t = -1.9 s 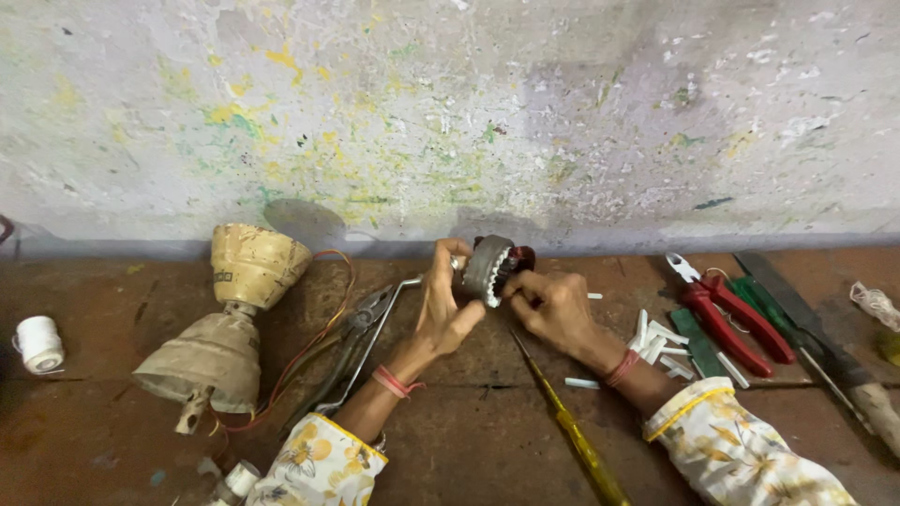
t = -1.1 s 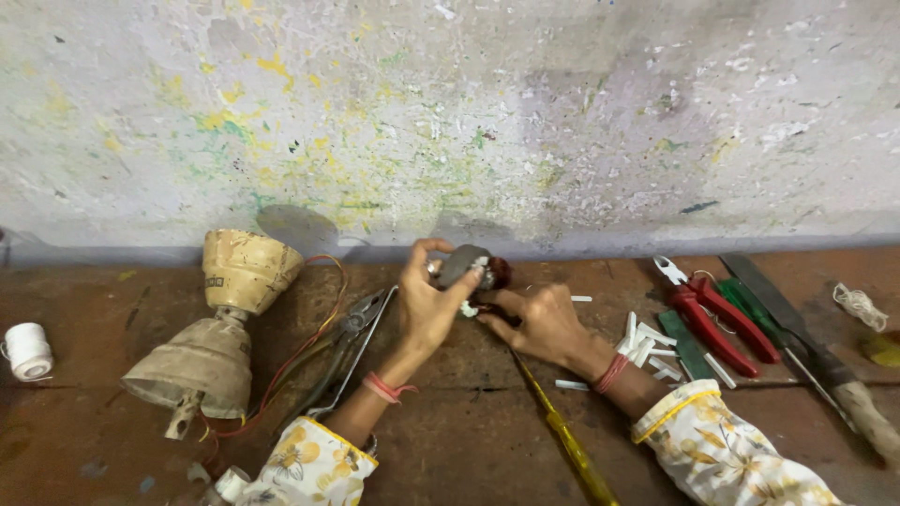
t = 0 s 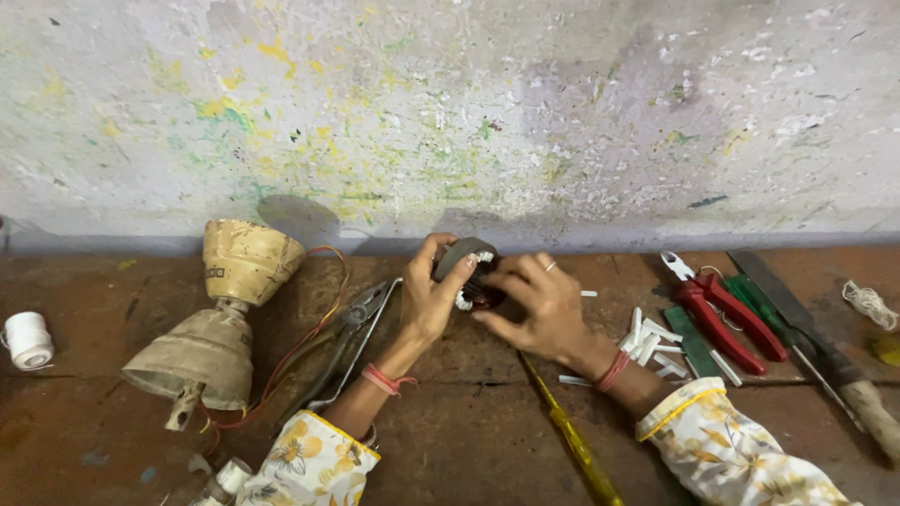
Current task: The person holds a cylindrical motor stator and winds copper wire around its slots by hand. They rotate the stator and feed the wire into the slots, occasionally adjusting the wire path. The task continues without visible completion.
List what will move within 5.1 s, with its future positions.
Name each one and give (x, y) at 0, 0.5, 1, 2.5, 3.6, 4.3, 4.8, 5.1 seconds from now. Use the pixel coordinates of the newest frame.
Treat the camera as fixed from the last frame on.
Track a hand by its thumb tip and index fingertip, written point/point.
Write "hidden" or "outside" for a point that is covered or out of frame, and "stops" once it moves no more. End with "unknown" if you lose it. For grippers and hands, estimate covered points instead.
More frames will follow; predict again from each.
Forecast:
left hand: (471, 260)/(461, 245) (486, 274)/(471, 254) (481, 270)/(467, 256) (490, 281)/(467, 247) (488, 277)/(465, 262) (486, 281)/(456, 268) stops
right hand: (485, 305)/(493, 281) (497, 280)/(501, 279) (525, 280)/(520, 283) (540, 272)/(523, 268) (502, 293)/(509, 276) (512, 287)/(517, 284) (507, 300)/(514, 288) (509, 283)/(514, 298)

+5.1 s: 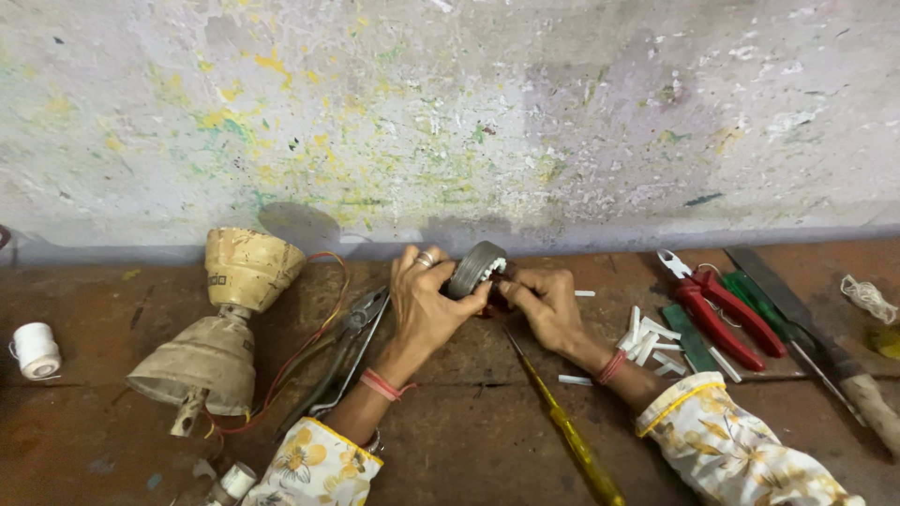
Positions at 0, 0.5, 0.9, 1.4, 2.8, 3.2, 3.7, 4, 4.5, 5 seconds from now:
left hand: (483, 286)/(456, 276) (490, 288)/(459, 272) (475, 277)/(453, 269) (448, 274)/(449, 263) (484, 280)/(461, 261) (497, 258)/(467, 263) (484, 245)/(456, 236) (484, 263)/(472, 235) (483, 267)/(475, 246) (486, 282)/(482, 259)
right hand: (508, 286)/(514, 301) (518, 287)/(525, 282) (518, 276)/(515, 276) (515, 265)/(517, 286) (509, 278)/(512, 259) (516, 283)/(520, 266) (523, 269)/(521, 260) (522, 271)/(522, 257) (490, 305)/(501, 296) (524, 268)/(530, 266)

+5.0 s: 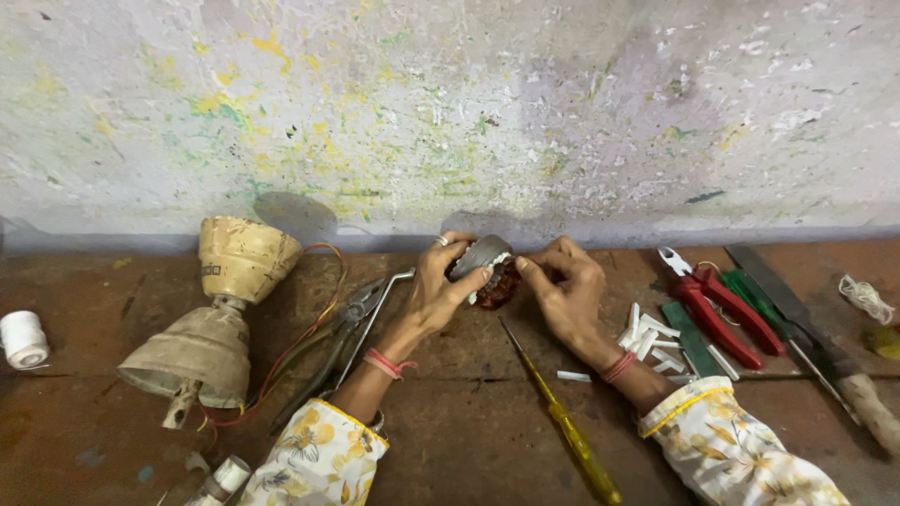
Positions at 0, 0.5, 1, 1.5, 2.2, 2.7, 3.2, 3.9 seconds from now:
right hand: (524, 263)/(529, 260) (499, 307)/(503, 296) (488, 305)/(491, 296) (496, 313)/(504, 306) (494, 310)/(490, 297) (497, 288)/(491, 290) (496, 288)/(489, 285) (560, 253)/(553, 251)

